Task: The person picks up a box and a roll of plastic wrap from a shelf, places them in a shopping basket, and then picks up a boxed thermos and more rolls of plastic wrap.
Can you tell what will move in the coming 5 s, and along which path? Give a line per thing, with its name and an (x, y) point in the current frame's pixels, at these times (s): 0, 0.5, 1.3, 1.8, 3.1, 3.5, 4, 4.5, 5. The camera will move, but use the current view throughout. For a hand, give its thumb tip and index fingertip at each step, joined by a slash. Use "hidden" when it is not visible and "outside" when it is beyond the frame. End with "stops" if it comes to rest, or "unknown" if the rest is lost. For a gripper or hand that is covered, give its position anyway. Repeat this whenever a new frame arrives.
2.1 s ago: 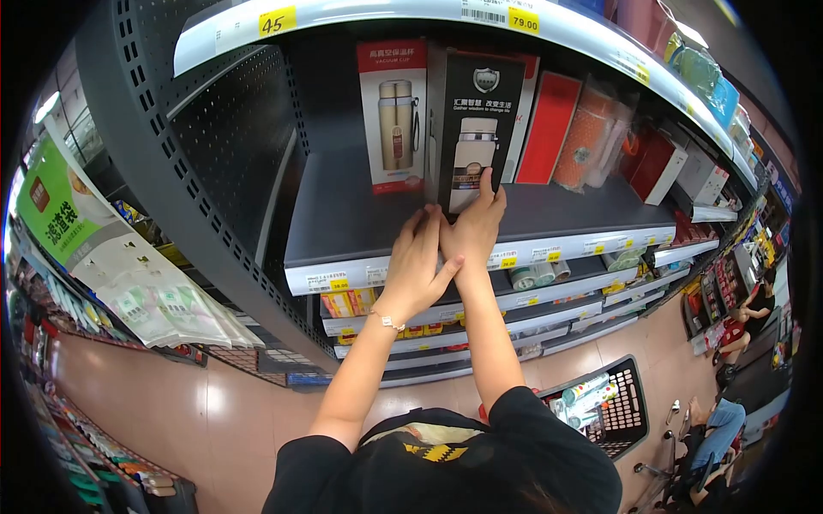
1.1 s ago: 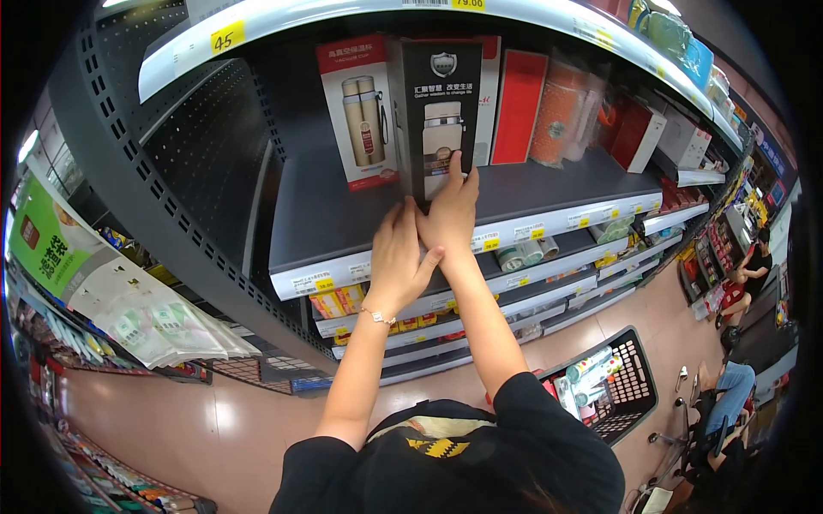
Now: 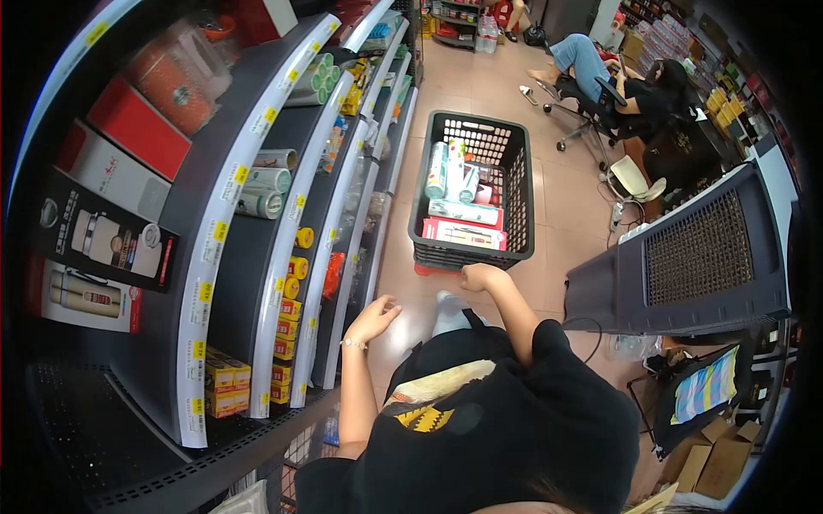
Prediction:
white and teal plastic wrap roll: (464, 212) (464, 212) (461, 214) (458, 214) (453, 224) (448, 224) (451, 214) (455, 214) (454, 224)
left hand: (399, 309)/(393, 301) (453, 281)/(435, 265) (475, 266)/(464, 243) (473, 224)/(463, 230) (462, 258)/(430, 237) (441, 259)/(415, 244) (425, 255)/(412, 241) (425, 255)/(415, 242) (426, 265)/(414, 253)
right hand: (461, 288)/(465, 279) (482, 245)/(477, 240) (488, 229)/(488, 212) (487, 225)/(481, 229) (481, 175)/(467, 175) (497, 183)/(469, 166) (498, 175)/(484, 159) (504, 178)/(495, 166) (501, 185)/(490, 174)

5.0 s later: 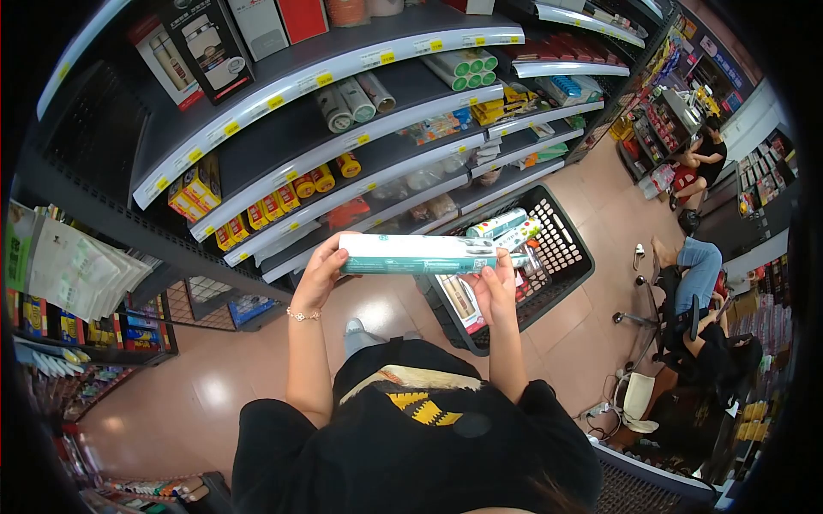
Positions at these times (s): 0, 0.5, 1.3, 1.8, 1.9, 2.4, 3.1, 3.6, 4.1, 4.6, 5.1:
white and teal plastic wrap roll: (418, 254) (394, 254) (387, 262) (355, 230) (335, 219) (267, 197) (244, 168) (280, 144) (309, 124) (304, 130) (314, 124)
left hand: (346, 249)/(360, 238) (321, 256)/(335, 244) (320, 255)/(336, 248) (297, 225)/(315, 211) (288, 228)/(295, 198) (232, 221)/(235, 192) (250, 187)/(227, 179) (284, 163)/(275, 146) (307, 132)/(302, 116) (310, 133)/(303, 118) (319, 128)/(312, 111)
right hand: (485, 267)/(490, 251) (464, 266)/(467, 249) (457, 277)/(462, 259) (418, 252)/(430, 225) (397, 237)/(410, 211) (313, 195)/(330, 169) (283, 187)/(278, 170) (294, 181)/(292, 147) (316, 153)/(322, 127) (332, 179)/(330, 160) (340, 144)/(342, 108)

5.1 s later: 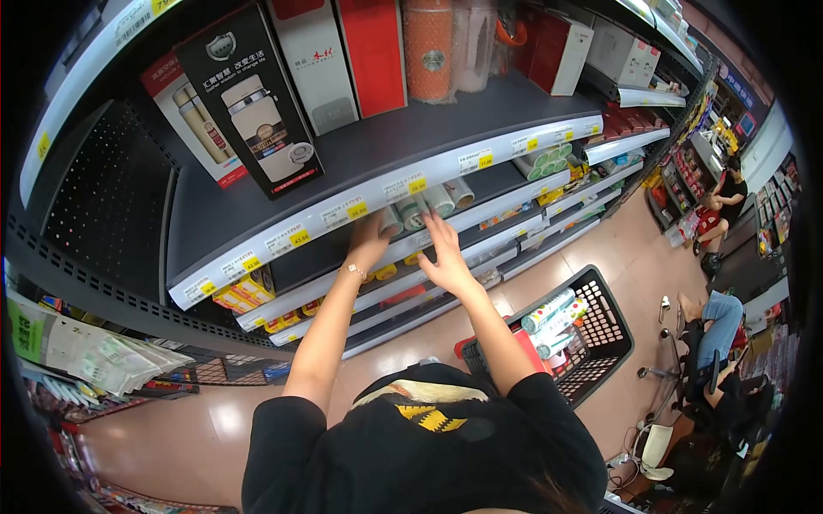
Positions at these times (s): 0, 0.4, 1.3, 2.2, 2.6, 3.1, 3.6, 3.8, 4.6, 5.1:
left hand: (395, 229)/(385, 204) (398, 236)/(384, 204) (382, 234)/(385, 210) (385, 235)/(399, 213) (388, 235)/(394, 214) (383, 232)/(386, 216) (385, 229)/(393, 215) (389, 231)/(397, 218) (383, 251)/(398, 240) (429, 328)/(440, 329)
right hand: (424, 256)/(428, 215) (422, 261)/(423, 224) (456, 302)/(452, 286) (405, 270)/(406, 230) (400, 263)/(407, 220) (402, 260)/(402, 219) (402, 255)/(403, 215) (404, 258)/(404, 218) (465, 305)/(457, 295) (496, 399)/(516, 391)

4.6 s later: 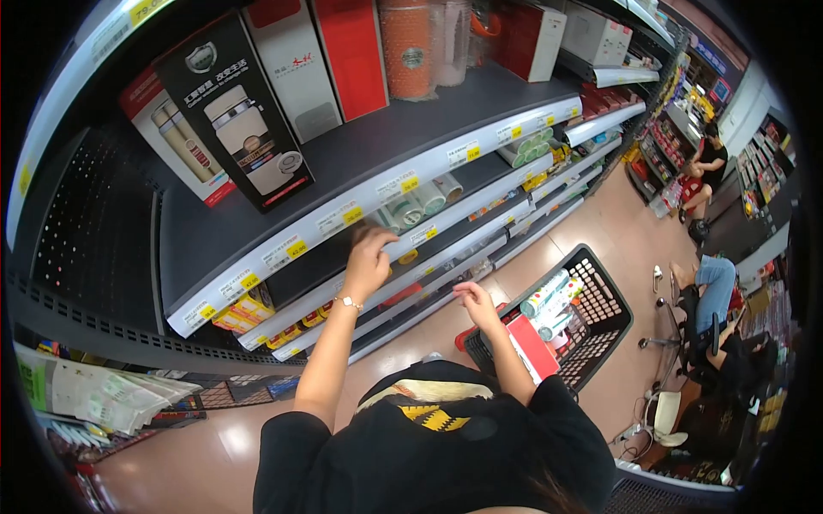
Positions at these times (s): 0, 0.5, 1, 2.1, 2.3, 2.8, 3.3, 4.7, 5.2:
white and teal plastic wrap roll: (556, 325) (556, 325) (556, 325) (561, 322) (564, 331) (514, 328) (381, 329) (353, 245) (348, 246)
left hand: (381, 253)/(394, 240) (434, 324)/(444, 324) (452, 350)/(461, 350) (487, 370)/(498, 349) (486, 370)/(497, 349) (515, 340)/(509, 332) (387, 346)/(394, 321) (358, 253)/(341, 235) (353, 254)/(337, 238)
right hand: (465, 297)/(456, 288) (506, 386)/(525, 376) (509, 394)/(521, 386) (535, 326)/(545, 318) (556, 326)/(560, 321) (519, 371)/(538, 339) (403, 380)/(405, 349) (369, 266)/(362, 233) (373, 263)/(360, 233)

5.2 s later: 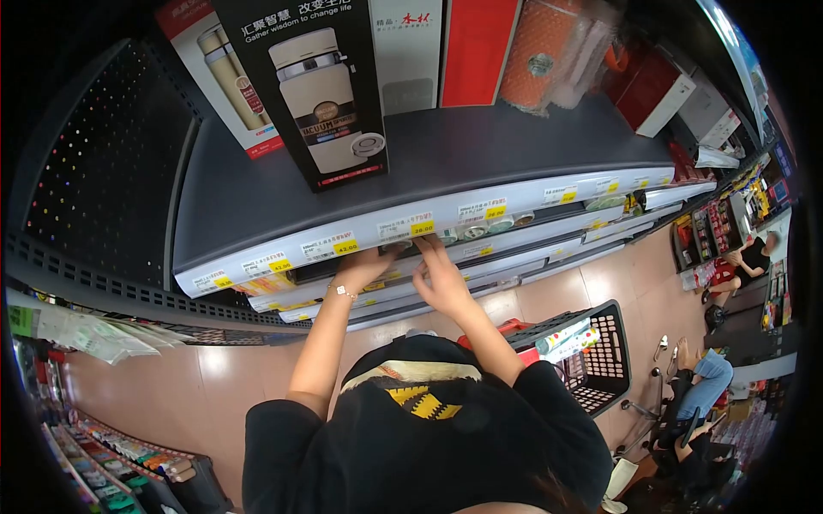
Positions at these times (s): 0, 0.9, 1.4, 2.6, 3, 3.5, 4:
white and teal plastic wrap roll: (446, 236) (446, 236) (450, 231) (463, 228) (458, 229) (467, 229) hidden
white and teal plastic wrap roll: (400, 247) (408, 245) (415, 237) (430, 232) (429, 233) (445, 231) hidden
white and green plastic wrap roll: (472, 231) (472, 231) (472, 231) (472, 231) (472, 231) (491, 225) (492, 226)
white and green plastic wrap roll: (499, 225) (499, 225) (506, 218) (515, 216) stops
white and brown plastic wrap roll: (523, 218) (523, 218) (523, 218) (523, 218) (540, 215) (537, 212) hidden
left hand: (401, 254)/(388, 228) (418, 251)/(402, 224) (418, 252)/(404, 222) (429, 245)/(418, 221) (439, 247)/(423, 215) (471, 237)/(449, 212) (474, 238)/(475, 218)
right hand: (420, 272)/(418, 237) (421, 290)/(420, 249) (447, 238)/(461, 212) (458, 231)/(476, 209) (533, 232)/(545, 212) (518, 229)/(529, 206) (521, 219)/(529, 204)

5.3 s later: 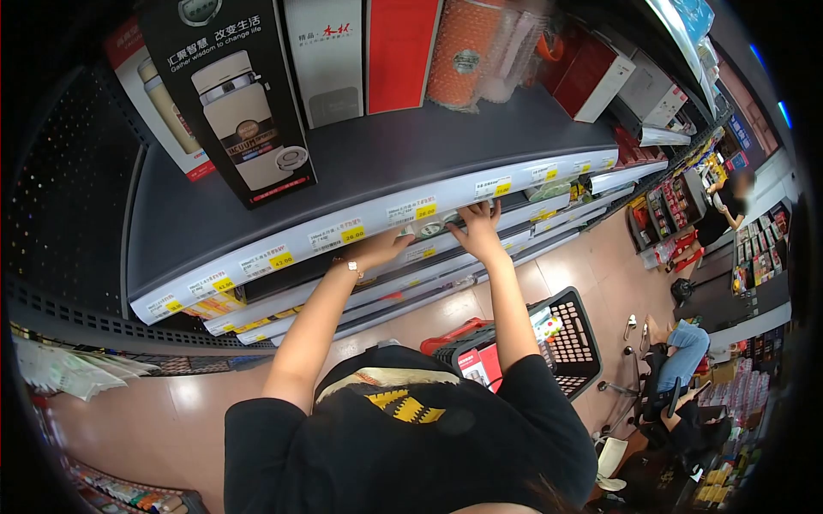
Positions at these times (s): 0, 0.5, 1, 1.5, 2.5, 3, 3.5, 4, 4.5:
black shopping basket: (534, 350) (534, 350) (534, 350) (534, 350) (532, 378) (546, 383) (547, 379) (545, 370) (543, 370)
left hand: (412, 241)/(410, 221) (410, 240)/(408, 221) (411, 240)/(406, 223) (411, 240)/(402, 220) (429, 381)/(440, 373) (453, 407)/(471, 382) (483, 382)/(485, 366) (518, 338)/(499, 337) (528, 338)/(514, 336)
right hand: (452, 229)/(454, 202) (463, 229)/(454, 206) (486, 205)/(484, 199) (501, 229)/(497, 217) (483, 440)/(491, 435) (517, 452)/(529, 439) (513, 447)/(522, 436) (505, 448)/(521, 440) (506, 448)/(521, 441)

